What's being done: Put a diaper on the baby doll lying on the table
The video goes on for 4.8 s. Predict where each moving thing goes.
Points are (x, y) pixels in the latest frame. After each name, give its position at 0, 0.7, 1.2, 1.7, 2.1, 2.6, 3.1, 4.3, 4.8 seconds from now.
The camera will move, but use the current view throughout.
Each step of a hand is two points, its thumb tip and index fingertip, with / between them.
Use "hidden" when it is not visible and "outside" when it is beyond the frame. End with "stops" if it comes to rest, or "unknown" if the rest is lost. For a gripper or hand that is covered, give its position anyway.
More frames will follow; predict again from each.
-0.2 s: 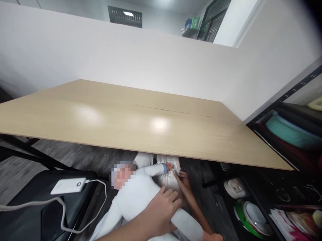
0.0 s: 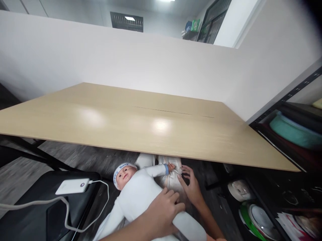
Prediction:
baby doll in white outfit: (148, 199) (136, 206) (170, 177) (168, 161) (169, 145) (166, 117) (166, 107) stops
white diaper with orange print: (171, 174) (171, 165) (171, 165) (171, 165) (171, 165) (171, 165) (171, 165) (171, 165) (169, 171)
left hand: (181, 232)/(182, 213) (158, 239)/(167, 238) (143, 165)/(143, 147) (145, 148)/(142, 138) (144, 135)/(144, 129) (150, 113)/(146, 110) (149, 106)/(147, 102) unknown
right hand: (180, 175)/(182, 167) (156, 179)/(145, 169) (186, 150)/(182, 142) (190, 149)/(191, 147) (188, 140)/(189, 140) (179, 116)/(181, 117) (178, 109)/(181, 109) unknown

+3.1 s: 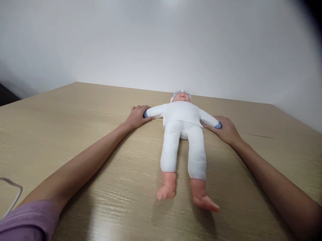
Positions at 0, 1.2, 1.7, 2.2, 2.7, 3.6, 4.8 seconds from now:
white diaper with orange print: outside outside outside hidden outside outside (179, 176)

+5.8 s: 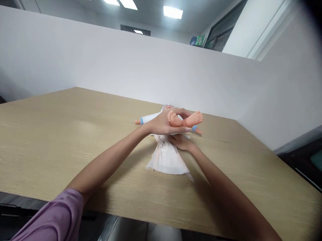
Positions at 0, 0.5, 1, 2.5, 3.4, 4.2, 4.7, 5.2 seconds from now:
baby doll in white outfit: (169, 121) (173, 124) (170, 128) (167, 133) stops
white diaper with orange print: (167, 153) (168, 155) (168, 155) (168, 132) (168, 145) (167, 149) (167, 145) (166, 144)
left hand: (191, 132)/(195, 120) (185, 146)/(192, 133) (147, 164)/(161, 153) (166, 116)/(164, 121) (175, 127)/(173, 125) (181, 145)/(184, 130) (179, 139)/(181, 125) (144, 138)/(139, 137)
right hand: (170, 137)/(168, 133) (180, 143)/(183, 132) (191, 158)/(181, 157) (179, 123)/(175, 126) (188, 147)/(192, 149) (178, 132)/(181, 140) (183, 145)/(182, 134) (180, 146)/(178, 134)

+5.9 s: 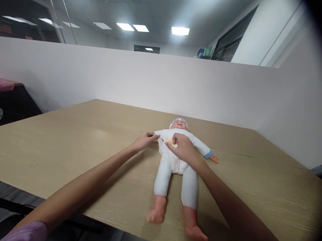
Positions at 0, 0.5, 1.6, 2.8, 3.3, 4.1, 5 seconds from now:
left hand: (162, 135)/(153, 142) (170, 139)/(167, 139) (176, 171)/(170, 169) (175, 171)/(172, 171) (174, 165)/(163, 159) (175, 162)/(173, 160) (162, 140)/(157, 138)
right hand: (167, 143)/(175, 144) (173, 139)/(176, 144) (183, 176)/(185, 180) (179, 177)/(182, 173) (187, 171)/(193, 166) (189, 169)/(188, 168) (194, 148)/(195, 145)

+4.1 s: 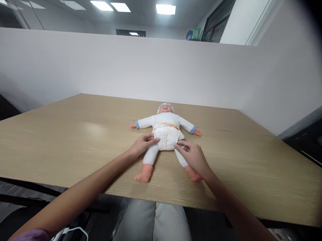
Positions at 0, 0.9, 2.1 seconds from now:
baby doll in white outfit: (166, 126) (166, 130) outside
white diaper with orange print: (167, 137) (167, 140) outside
left hand: (161, 139)/(161, 140) (152, 125)/(148, 123) outside
right hand: (175, 145)/(175, 144) (181, 128)/(182, 126) outside

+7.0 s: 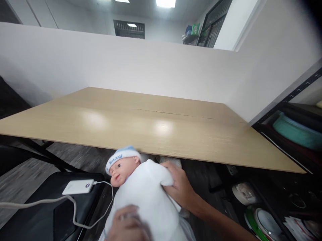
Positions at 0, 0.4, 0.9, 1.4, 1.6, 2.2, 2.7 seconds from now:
baby doll in white outfit: (146, 211) (173, 172) (170, 157) (167, 133) (166, 123) (165, 110) (165, 109)
left hand: (146, 237)/(154, 225) (144, 163)/(142, 152) (146, 146)/(142, 140) (149, 126)/(146, 123) (151, 118)/(146, 117) (147, 109)/(145, 105) (145, 109)/(144, 105)
right hand: (164, 182)/(159, 172) (188, 151)/(188, 147) (192, 150)/(194, 146) (184, 130)/(186, 130) (181, 122)/(184, 123) (181, 113)/(184, 111) (182, 113)/(183, 108)

